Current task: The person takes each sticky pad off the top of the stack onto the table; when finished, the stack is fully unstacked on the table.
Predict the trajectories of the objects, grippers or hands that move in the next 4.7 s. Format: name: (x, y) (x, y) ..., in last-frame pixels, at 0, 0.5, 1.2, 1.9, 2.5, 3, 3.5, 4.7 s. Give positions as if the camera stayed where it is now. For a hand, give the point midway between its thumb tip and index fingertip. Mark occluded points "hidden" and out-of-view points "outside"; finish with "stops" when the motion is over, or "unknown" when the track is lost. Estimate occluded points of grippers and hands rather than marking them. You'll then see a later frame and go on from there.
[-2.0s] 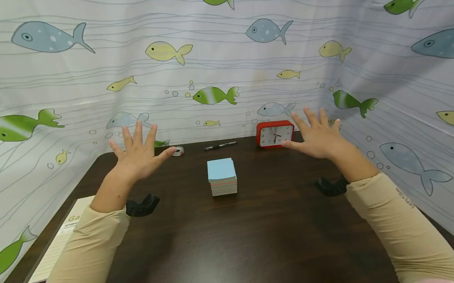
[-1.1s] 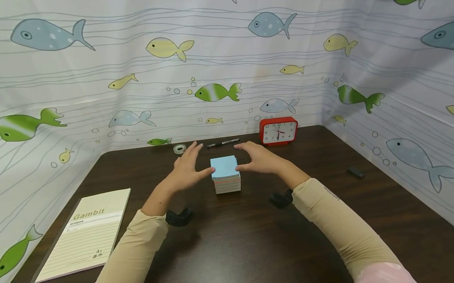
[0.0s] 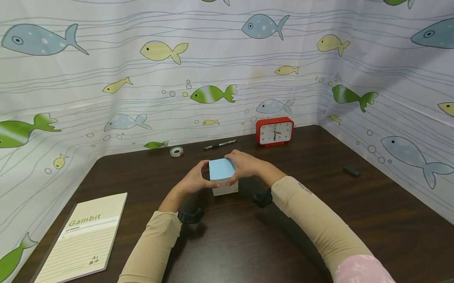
blue sticky pad: (222, 169) (231, 166) (246, 163) (255, 170) (253, 176) (255, 181) stops
right hand: (221, 170) (230, 167) (248, 164) (255, 171) (254, 173) (240, 171) (226, 171) (221, 173)

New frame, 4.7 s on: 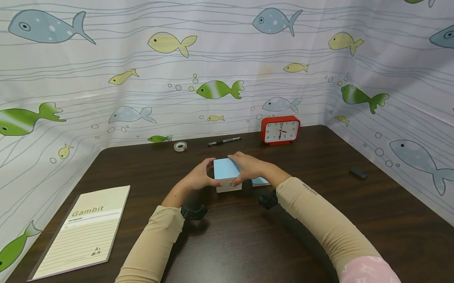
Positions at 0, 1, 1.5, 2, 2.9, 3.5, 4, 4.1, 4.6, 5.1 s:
blue sticky pad: (227, 168) (228, 168) (228, 168) (230, 167) (245, 167) (256, 167) (267, 167) (269, 167) (281, 166) (289, 167)

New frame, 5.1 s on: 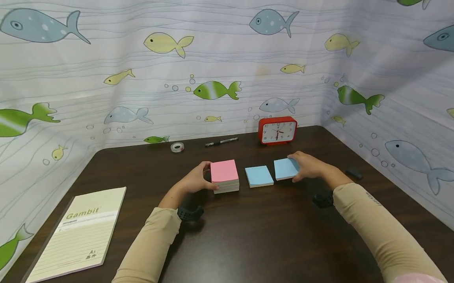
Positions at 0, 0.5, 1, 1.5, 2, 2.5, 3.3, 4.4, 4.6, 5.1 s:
pink sticky pad: (224, 171) (224, 171) (224, 171) (224, 171) (224, 171) (224, 171) (221, 173) (223, 171) (225, 170) (235, 170)
right hand: (287, 169) (286, 171) (287, 171) (272, 170) (250, 172) (229, 172) (220, 175) (221, 174) (224, 174) (235, 172)

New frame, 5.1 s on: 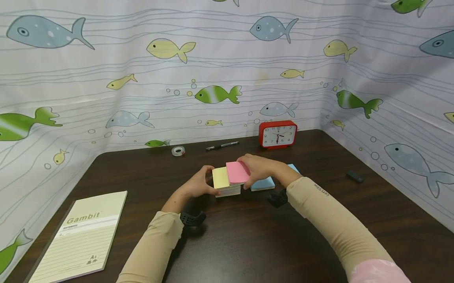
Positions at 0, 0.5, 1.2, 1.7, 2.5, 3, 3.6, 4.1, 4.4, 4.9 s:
pink sticky pad: (238, 172) (250, 170) (268, 170) (278, 170) (297, 168) (306, 168) (313, 169) (310, 169) stops
right hand: (237, 175) (248, 174) (267, 173) (277, 172) (298, 171) (308, 171) (317, 172) (313, 168) (307, 165) (293, 163)

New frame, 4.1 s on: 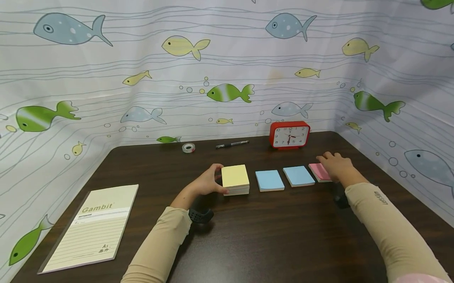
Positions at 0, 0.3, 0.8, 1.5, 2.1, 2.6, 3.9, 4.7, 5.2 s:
yellow sticky pad: (235, 175) (235, 175) (235, 175) (235, 175) (234, 175) (238, 174) (241, 207) (242, 211) (242, 211)
right hand: (326, 171) (320, 167) (304, 165) (251, 175) (231, 177) (235, 178) (239, 211) (235, 187) (233, 174)

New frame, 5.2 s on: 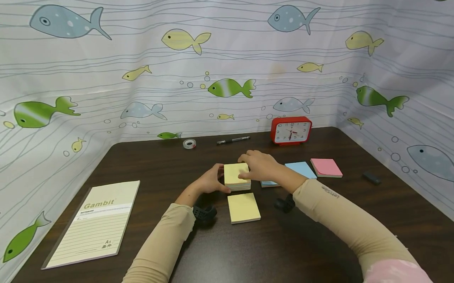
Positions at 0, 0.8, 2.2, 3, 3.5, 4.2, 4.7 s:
yellow sticky pad: (237, 174) (236, 174) (245, 171) (267, 185) (275, 198) (277, 205) (277, 205)
right hand: (235, 171) (234, 177) (246, 176) (265, 191) (275, 203) (263, 188) (248, 178)

